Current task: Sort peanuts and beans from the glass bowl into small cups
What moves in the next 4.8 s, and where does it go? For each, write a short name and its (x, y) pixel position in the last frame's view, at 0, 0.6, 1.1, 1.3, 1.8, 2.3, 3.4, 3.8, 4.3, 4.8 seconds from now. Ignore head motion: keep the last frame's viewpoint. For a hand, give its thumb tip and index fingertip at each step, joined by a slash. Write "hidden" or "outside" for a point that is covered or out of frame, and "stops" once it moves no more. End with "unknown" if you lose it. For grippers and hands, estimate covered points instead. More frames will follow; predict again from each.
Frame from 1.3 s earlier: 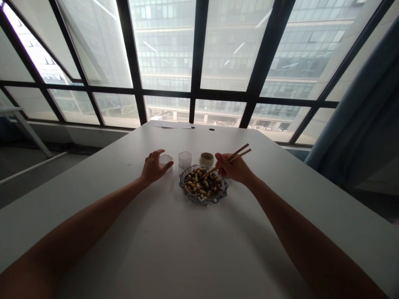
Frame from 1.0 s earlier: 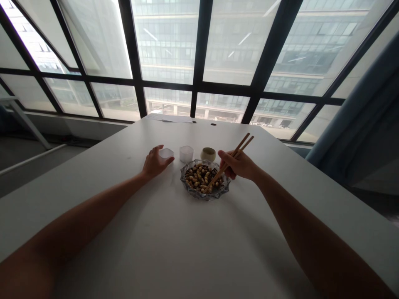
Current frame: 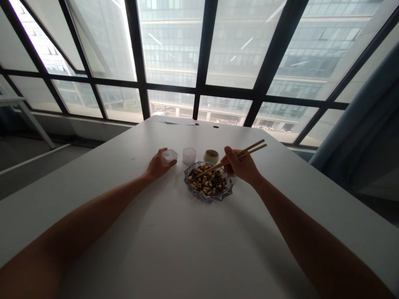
wooden chopsticks: (234, 159) (241, 158) (249, 154) (256, 152) (266, 149) (255, 149) (246, 155) stops
left hand: (175, 161)/(167, 149) (174, 162)/(169, 149) (188, 153)/(179, 138) (214, 157)/(207, 142) (213, 160)/(217, 145) (215, 160)/(215, 144) (176, 156)/(174, 149) (175, 161)/(169, 148) stops
right hand: (224, 146)/(222, 163) (229, 147)/(228, 162) (239, 140)/(238, 158) (245, 137)/(242, 155) (258, 133)/(251, 149) (247, 138)/(242, 151) (234, 145)/(234, 161) (229, 153)/(233, 166) (235, 144)/(237, 161) (234, 145)/(237, 162)

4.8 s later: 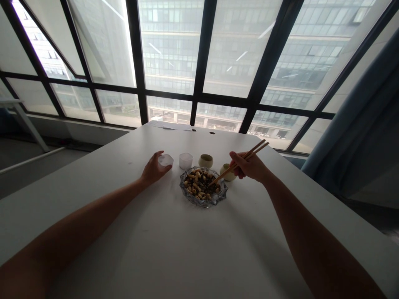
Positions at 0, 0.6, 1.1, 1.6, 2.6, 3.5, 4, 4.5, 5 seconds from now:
wooden chopsticks: (239, 164) (252, 155) (257, 153) (254, 155) (246, 158) (239, 163) (241, 162) (269, 151) (270, 152)
pale green ceramic cup: (206, 162) (207, 161) (212, 155) (212, 157) (210, 162) stops
left hand: (170, 166)/(164, 152) (211, 165)/(204, 149) (209, 164)/(214, 150) (213, 166)/(208, 154) (182, 156)/(181, 151) (167, 166)/(160, 156) (167, 166)/(159, 156) (213, 172)/(210, 154) (231, 179)/(229, 165)
right hand: (228, 152)/(231, 168) (245, 141)/(241, 157) (251, 139)/(245, 154) (248, 140)/(241, 157) (235, 144)/(236, 163) (228, 154)/(230, 168) (231, 151)/(231, 166) (255, 137)/(254, 155) (257, 140)/(257, 158)

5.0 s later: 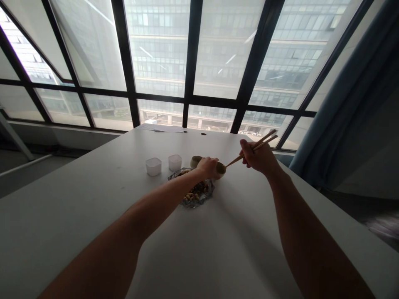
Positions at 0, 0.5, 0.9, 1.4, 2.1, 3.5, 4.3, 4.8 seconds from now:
wooden chopsticks: (251, 149) (253, 148) (249, 150) (250, 147) (227, 168) (227, 196) (228, 190) (230, 188)
left hand: (220, 177)/(218, 164) (217, 172)/(226, 159) (222, 178)/(219, 166) (215, 172)/(214, 157) (160, 163)/(152, 155) (166, 173)/(160, 164) (166, 173)/(160, 164) (166, 175)/(161, 161)
right hand: (238, 139)/(240, 155) (238, 137)/(241, 154) (235, 140)/(239, 156) (235, 133)/(235, 156) (216, 158)/(216, 171) (221, 184)/(216, 193) (228, 179)/(220, 188) (234, 172)/(227, 185)

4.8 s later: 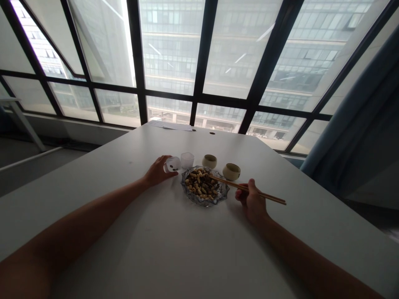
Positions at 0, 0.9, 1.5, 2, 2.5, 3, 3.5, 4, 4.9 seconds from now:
wooden chopsticks: (246, 189) (247, 193) (249, 195) (249, 196) (248, 194) (248, 193) (250, 192) (259, 187) (258, 181)
translucent plastic cup: (172, 165) (171, 162) (169, 162) (169, 164) (166, 162) stops
pale green ceramic cup: (209, 162) (209, 162) (209, 162) (209, 162) (209, 162) (209, 162) (209, 162) (213, 161) (220, 160)
left hand: (178, 173)/(173, 159) (175, 170)/(170, 156) (172, 168)/(167, 155) (169, 168)/(170, 156) (172, 164)/(160, 152) (189, 161)/(192, 147) (188, 163)/(188, 147) unknown
right hand: (252, 174)/(242, 186) (252, 180)/(240, 190) (253, 181)/(241, 189) (253, 182)/(240, 189) (253, 181)/(240, 188) (255, 181)/(240, 189) (258, 181)/(241, 187) (268, 177)/(249, 183) (262, 170)/(245, 175)

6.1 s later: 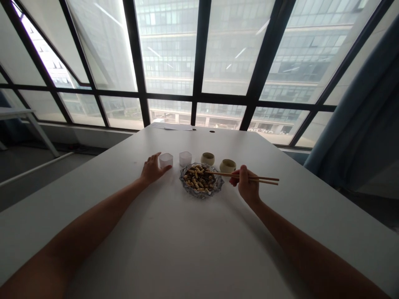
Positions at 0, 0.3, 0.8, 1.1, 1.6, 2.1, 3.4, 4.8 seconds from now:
wooden chopsticks: (245, 177) (242, 177) (241, 179) (239, 178) (239, 180) (237, 181) (240, 179) (257, 174)
left hand: (170, 166)/(162, 153) (168, 166)/(160, 154) (169, 166)/(161, 155) (169, 166)/(162, 155) (169, 167)/(162, 155) (169, 167)/(163, 154) (170, 164)/(161, 151) (215, 163)/(208, 151)
right hand: (243, 165)/(232, 176) (241, 165)/(231, 176) (242, 166)/(232, 176) (240, 166)/(230, 176) (237, 168)/(229, 178) (233, 171)/(226, 181) (245, 167)/(235, 178) (265, 161)/(249, 171)

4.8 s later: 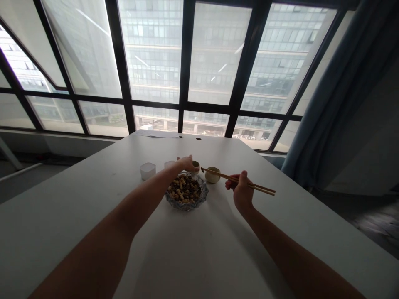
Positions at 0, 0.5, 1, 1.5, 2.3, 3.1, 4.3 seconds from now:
wooden chopsticks: (239, 181) (233, 173) (230, 165) (226, 168) (220, 174) (229, 168) (257, 167)
left hand: (200, 171)/(193, 159) (199, 170)/(201, 156) (200, 172)/(194, 163) (198, 166)/(192, 158) (156, 171)/(150, 162) (158, 168)/(155, 159) (217, 182)/(221, 165)
right hand: (245, 169)/(231, 178) (227, 163)/(221, 170) (223, 154)/(219, 167) unknown

